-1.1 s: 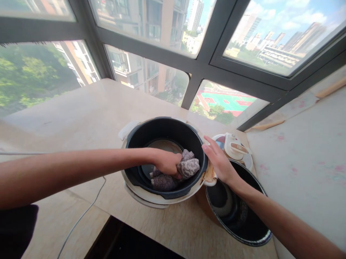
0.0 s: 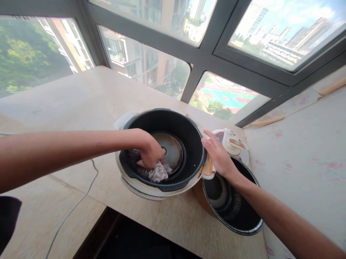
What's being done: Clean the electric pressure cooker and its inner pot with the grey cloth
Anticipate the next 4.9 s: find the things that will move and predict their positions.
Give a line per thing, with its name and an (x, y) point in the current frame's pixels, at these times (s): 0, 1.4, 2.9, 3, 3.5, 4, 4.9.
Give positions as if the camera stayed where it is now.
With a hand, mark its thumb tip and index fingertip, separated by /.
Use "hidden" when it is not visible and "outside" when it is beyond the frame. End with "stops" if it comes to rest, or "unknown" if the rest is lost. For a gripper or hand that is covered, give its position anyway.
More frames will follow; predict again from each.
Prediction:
grey cloth: (157, 171) (192, 141) (149, 146) (150, 157) (140, 170) (129, 178) (148, 120)
left hand: (141, 164)/(156, 172) (187, 149)/(189, 136) (145, 146)/(148, 147) (140, 151)/(147, 152) (110, 159)/(136, 167) (92, 174)/(134, 160) (152, 115)/(162, 116)
right hand: (202, 138)/(202, 130) (204, 139)/(193, 138) (203, 138)/(193, 139) (203, 138)/(193, 140) (203, 138)/(193, 140) (203, 139)/(193, 141) (204, 139)/(199, 149)

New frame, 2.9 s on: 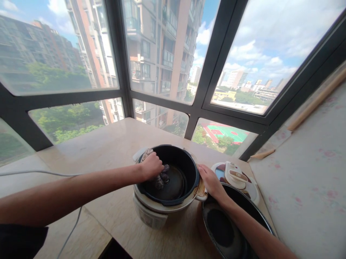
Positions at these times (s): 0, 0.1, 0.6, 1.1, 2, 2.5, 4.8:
grey cloth: (157, 173) (157, 181) (150, 183) (143, 188) (157, 152) (152, 157) (129, 166)
left hand: (154, 172)/(156, 173) (150, 175)/(155, 177) (135, 173)/(148, 181) (123, 183)/(147, 176) (160, 148)/(167, 149) (139, 161)/(154, 150) (131, 175)/(127, 161)
right hand: (199, 166)/(192, 168) (199, 166)/(192, 168) (199, 166)/(192, 169) (199, 167)/(193, 170) (199, 167)/(197, 176) (200, 168)/(199, 177) unknown

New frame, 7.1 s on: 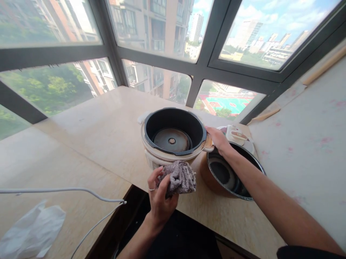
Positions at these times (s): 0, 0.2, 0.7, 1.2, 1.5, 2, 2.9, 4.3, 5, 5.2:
grey cloth: (179, 178) (145, 163) (147, 167) (188, 174) (195, 172) (175, 180) (152, 175) (157, 164) (177, 182) (193, 193)
left hand: (173, 184)/(173, 174) (147, 168)/(134, 153) (146, 168)/(142, 142) (190, 182)/(199, 172) (194, 179)/(203, 171) (175, 185)/(173, 173) (154, 179)/(172, 166) (148, 169)/(169, 164) (175, 195)/(187, 189) (192, 205)/(201, 197)

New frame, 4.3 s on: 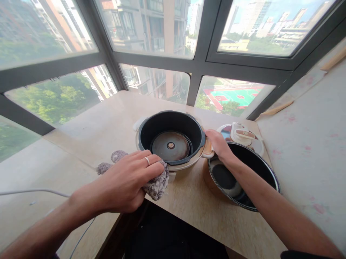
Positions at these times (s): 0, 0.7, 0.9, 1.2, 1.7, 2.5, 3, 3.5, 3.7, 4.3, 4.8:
grey cloth: (149, 178) (172, 196) (191, 207) (185, 184) (189, 180) (167, 196) (130, 158) (142, 146) (140, 147) (133, 164) (136, 123)
left hand: (140, 184)/(162, 177) (170, 211)/(183, 203) (190, 220)/(199, 211) (181, 193)/(193, 181) (194, 186)/(205, 179) (169, 198)/(177, 195) (128, 155)/(118, 146) (143, 129)/(143, 123) (143, 130)/(147, 126) (131, 150)/(131, 143) (139, 123)/(139, 120)

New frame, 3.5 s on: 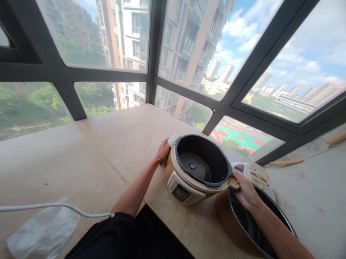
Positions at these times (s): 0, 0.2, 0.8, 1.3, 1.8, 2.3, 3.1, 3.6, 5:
grey cloth: (165, 158) (162, 158) (156, 173) (168, 136) (163, 144) (167, 185) (197, 212) (188, 209) (166, 154)
electric pressure cooker body: (197, 167) (196, 166) (194, 166) (194, 166) (194, 166) (200, 173) (198, 168) (197, 169) hidden
left hand: (171, 144)/(171, 138) (171, 144)/(172, 141) (159, 159)/(159, 153) (172, 137)/(170, 134) (171, 141)/(169, 140) (168, 174)/(159, 170) (221, 229)/(231, 221) (203, 222)/(216, 211) (172, 148)/(169, 144)

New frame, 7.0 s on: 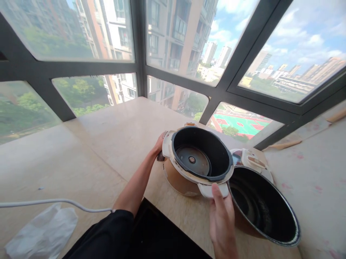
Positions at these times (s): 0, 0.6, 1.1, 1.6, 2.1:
grey cloth: hidden (162, 166) (166, 144) (171, 145) (178, 154)
electric pressure cooker body: (198, 159) (200, 156) (203, 155) (207, 155) (212, 149)
right hand: (214, 184)/(218, 174) (224, 173)/(223, 170) (235, 166)/(234, 166) (238, 153)/(239, 152) (234, 135)/(231, 139)

